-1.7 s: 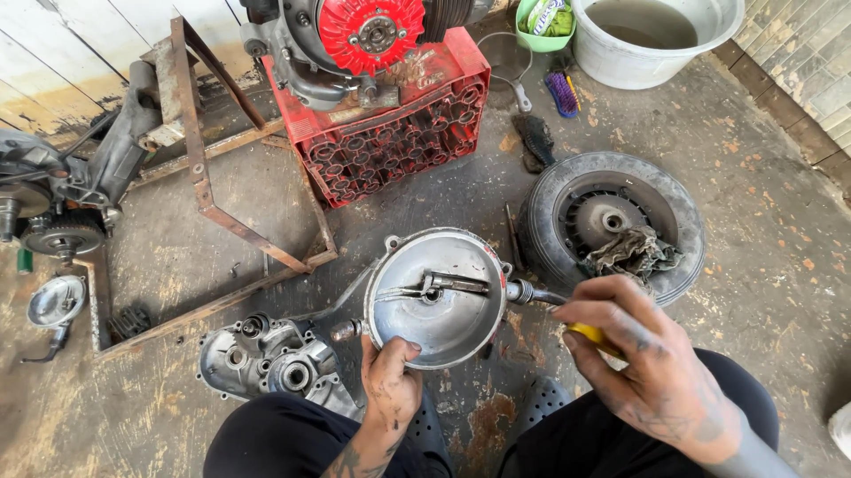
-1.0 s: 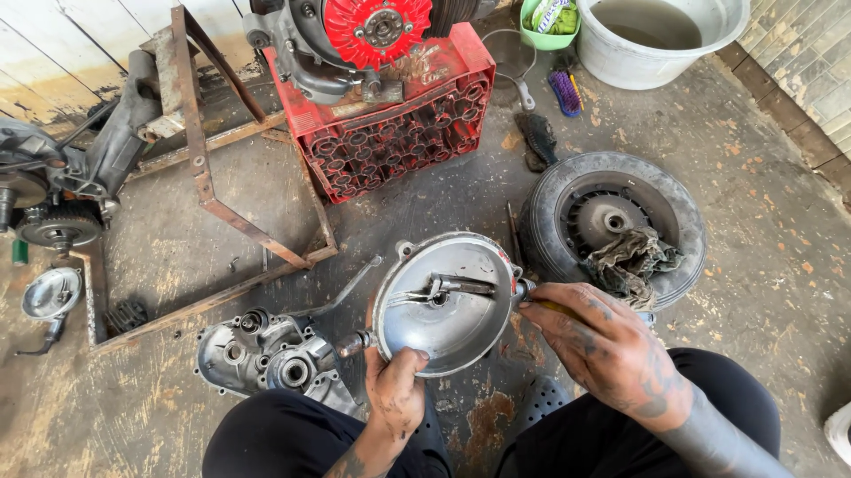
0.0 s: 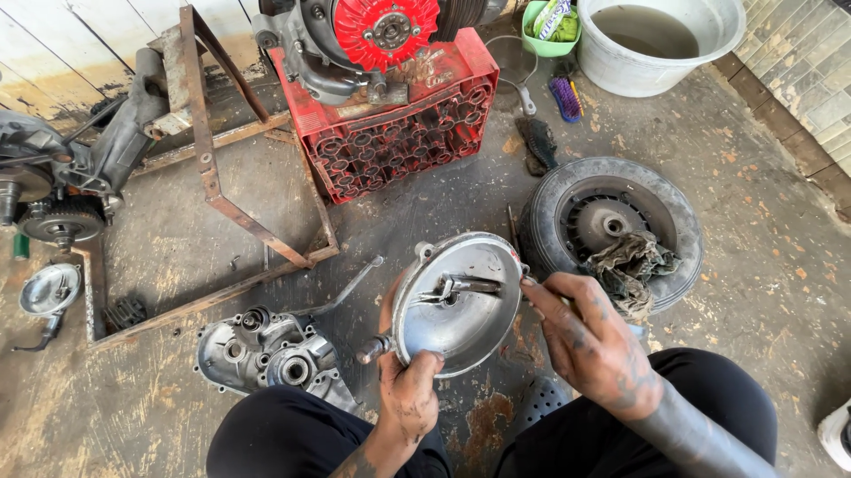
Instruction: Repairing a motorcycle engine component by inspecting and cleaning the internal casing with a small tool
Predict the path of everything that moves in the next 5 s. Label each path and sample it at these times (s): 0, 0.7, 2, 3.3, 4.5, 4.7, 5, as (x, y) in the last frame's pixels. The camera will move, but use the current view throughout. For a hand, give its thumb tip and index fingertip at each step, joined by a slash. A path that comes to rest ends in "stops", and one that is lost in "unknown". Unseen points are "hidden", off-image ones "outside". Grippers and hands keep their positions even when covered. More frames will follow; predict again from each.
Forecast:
round silver clutch cover with lever: (456, 304) (450, 305) (456, 302) (465, 301) (471, 312) stops
small yellow-handled tool: (558, 303) (547, 313) (580, 320) hidden (650, 298) (652, 296) (657, 300)
left hand: (433, 366)/(414, 274) (430, 362)/(400, 283) (422, 347)/(416, 276) (419, 340)/(425, 346) (428, 353)/(431, 314) (429, 352)/(427, 289) (429, 354)/(433, 282)
right hand: (548, 317)/(531, 281) (534, 325)/(523, 292) (572, 309)/(560, 297) (557, 304)/(553, 288) (556, 318)/(553, 305) (562, 312)/(559, 302) (556, 327)/(546, 309)

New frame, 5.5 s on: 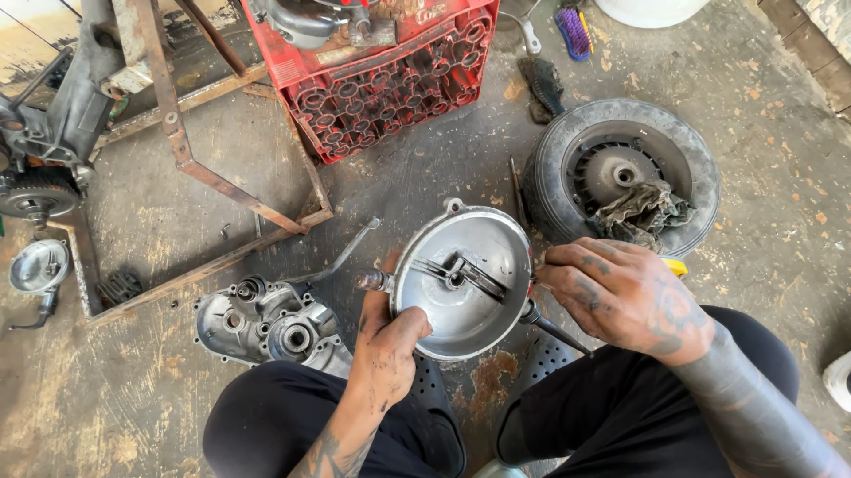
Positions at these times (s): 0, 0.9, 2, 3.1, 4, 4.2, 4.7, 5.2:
round silver clutch cover with lever: (461, 283) (465, 284) (433, 269) (454, 280) stops
small yellow-handled tool: (664, 267) (661, 269) (563, 278) (571, 274) (570, 265) (571, 265) (561, 281) (562, 281)
left hand: (415, 322)/(409, 258) (420, 329)/(434, 251) (396, 334)/(391, 307) (425, 350)/(408, 252) (423, 345)/(400, 253) (422, 341)/(398, 256) (417, 340)/(392, 256) (413, 342)/(387, 260)
right hand: (553, 288)/(544, 272) (547, 302)/(540, 289) (536, 294)/(531, 278) (542, 288)/(534, 274) (549, 274)/(541, 254) (548, 273)/(541, 253) (545, 288)/(537, 258) (549, 292)/(542, 262)

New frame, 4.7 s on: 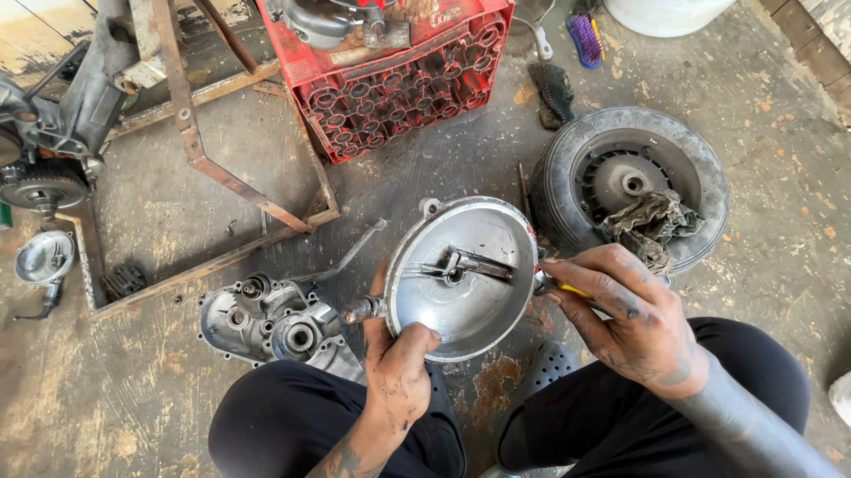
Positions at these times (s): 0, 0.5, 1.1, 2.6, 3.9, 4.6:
small yellow-handled tool: (573, 289) (577, 289) (589, 280) (586, 279) hidden (605, 286)
left hand: (427, 343)/(404, 258) (422, 345)/(399, 263) (435, 350)/(413, 254) (435, 347)/(412, 256) (418, 313)/(416, 311) (422, 325)/(428, 243)
right hand: (556, 296)/(550, 266) (561, 300)/(555, 270) (560, 292)/(549, 270) (561, 297)/(549, 268) (584, 290)/(586, 275) (563, 300)/(558, 285)

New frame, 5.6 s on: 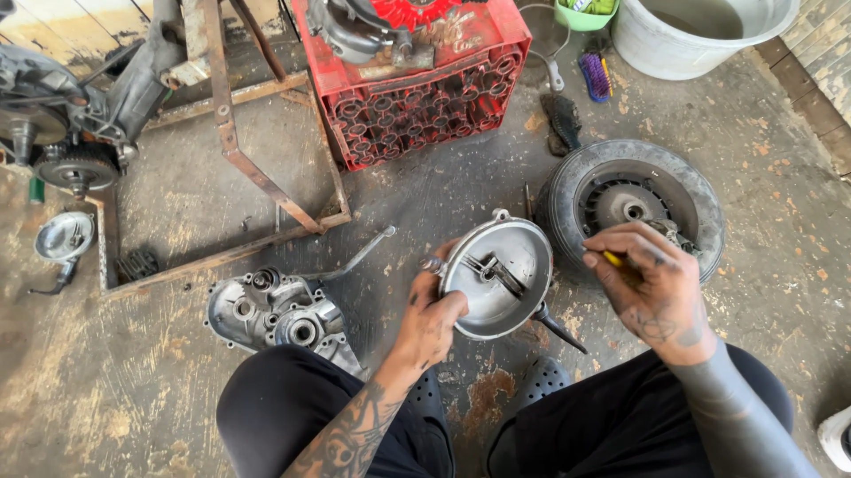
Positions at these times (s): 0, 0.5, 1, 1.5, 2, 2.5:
round silver clutch cover with lever: (496, 278) (512, 289) (357, 197) (272, 205) (241, 219) (237, 222)
small yellow-handled tool: (612, 258) (580, 295) (566, 311) (559, 319) stops
left hand: (461, 309)/(474, 242) (484, 310)/(489, 255) (357, 234)/(339, 214) (276, 251)/(252, 235) (235, 280)/(220, 258) (236, 281)/(217, 256)
right hand: (588, 262)/(587, 246) (571, 265)/(565, 259) (512, 315)/(500, 292) (515, 324)/(511, 318) (484, 294)/(493, 287) (478, 293)/(484, 287)

